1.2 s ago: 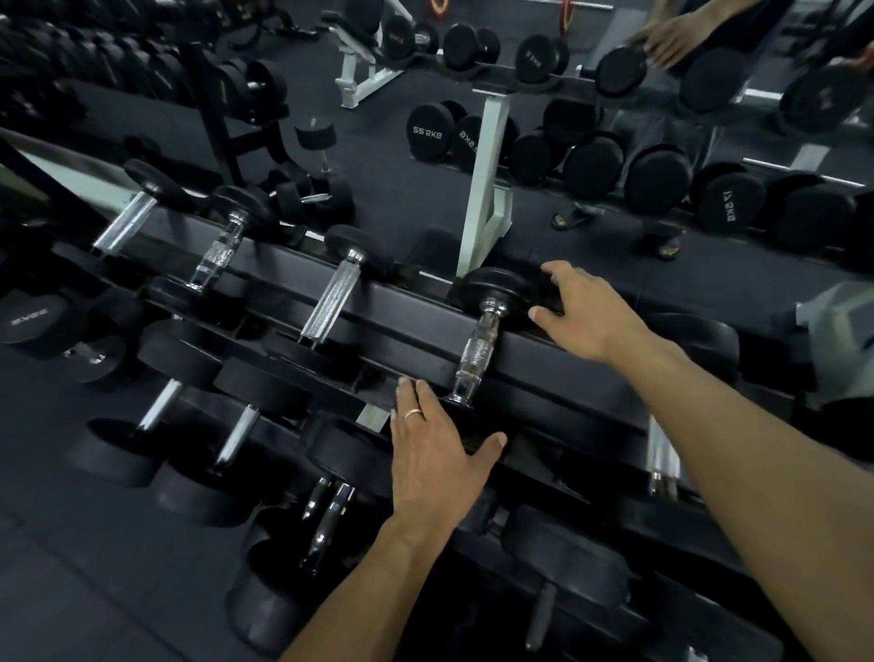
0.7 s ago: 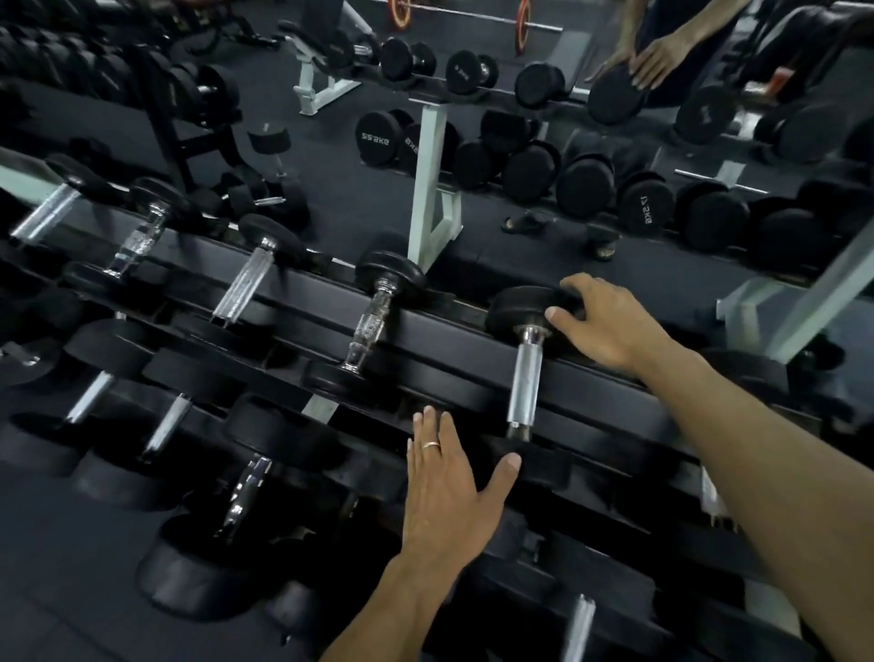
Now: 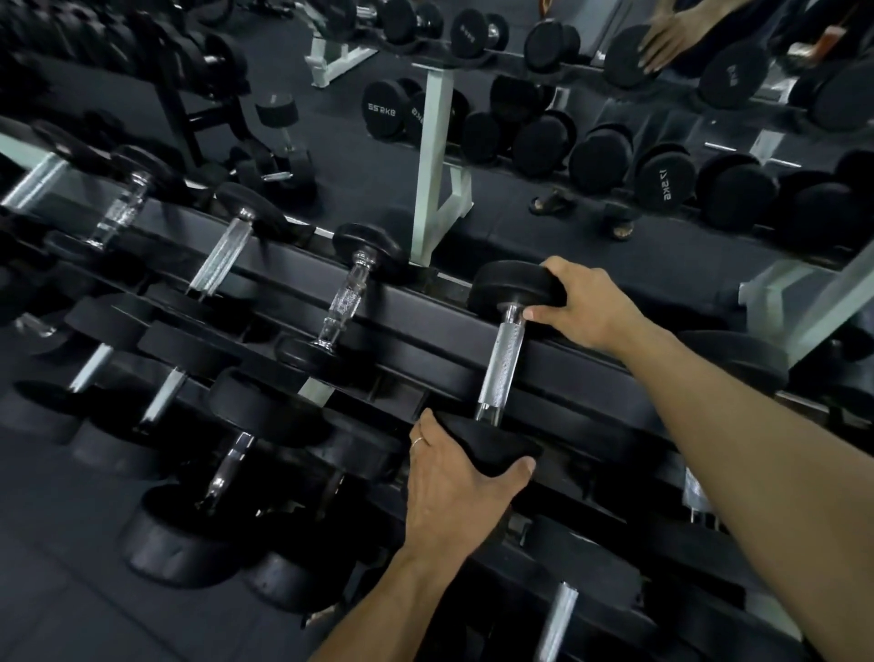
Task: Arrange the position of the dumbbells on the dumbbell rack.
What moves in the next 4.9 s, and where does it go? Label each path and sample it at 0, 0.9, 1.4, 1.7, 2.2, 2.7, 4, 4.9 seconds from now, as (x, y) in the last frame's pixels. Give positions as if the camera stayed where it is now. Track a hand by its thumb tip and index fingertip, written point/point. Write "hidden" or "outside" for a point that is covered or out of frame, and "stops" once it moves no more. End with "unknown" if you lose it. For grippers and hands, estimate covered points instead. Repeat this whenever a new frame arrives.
black dumbbell with straight chrome handle: (702, 464) (702, 464) (720, 450) (720, 451) (704, 449) stops
left hand: (536, 458)/(424, 402) (537, 467)/(440, 392) (765, 567)/(635, 468) (843, 579)/(643, 502) (796, 566)/(627, 487) (799, 571)/(627, 481) outside outside
right hand: (526, 316)/(536, 290) (573, 376)/(594, 310) (761, 401)/(762, 329) (770, 406)/(760, 326) (731, 381)/(717, 342) (741, 382)/(728, 342) outside outside

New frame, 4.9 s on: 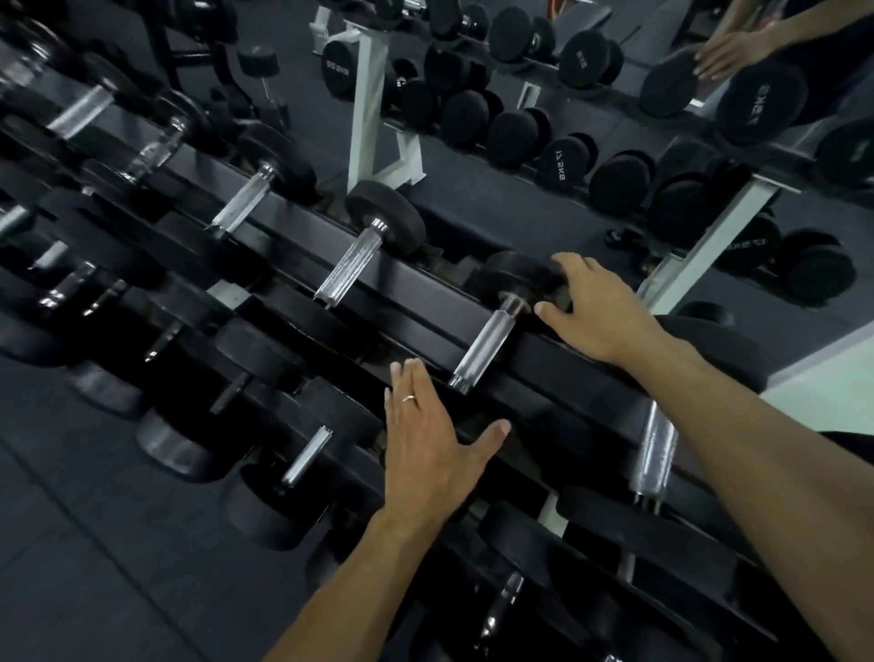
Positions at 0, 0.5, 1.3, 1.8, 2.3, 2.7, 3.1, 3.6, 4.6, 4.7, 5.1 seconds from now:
left hand: (510, 417)/(411, 348) (653, 517)/(542, 415) (741, 575)/(585, 467) (715, 560)/(576, 450) (767, 598)/(623, 475) outside/(832, 577) outside/(815, 617) outside/(822, 610) outside outside outside
right hand: (537, 305)/(556, 256) (669, 342)/(704, 291) (713, 383)/(731, 357) (723, 386)/(750, 364) (774, 427)/(802, 360) outside outside outside outside outside outside

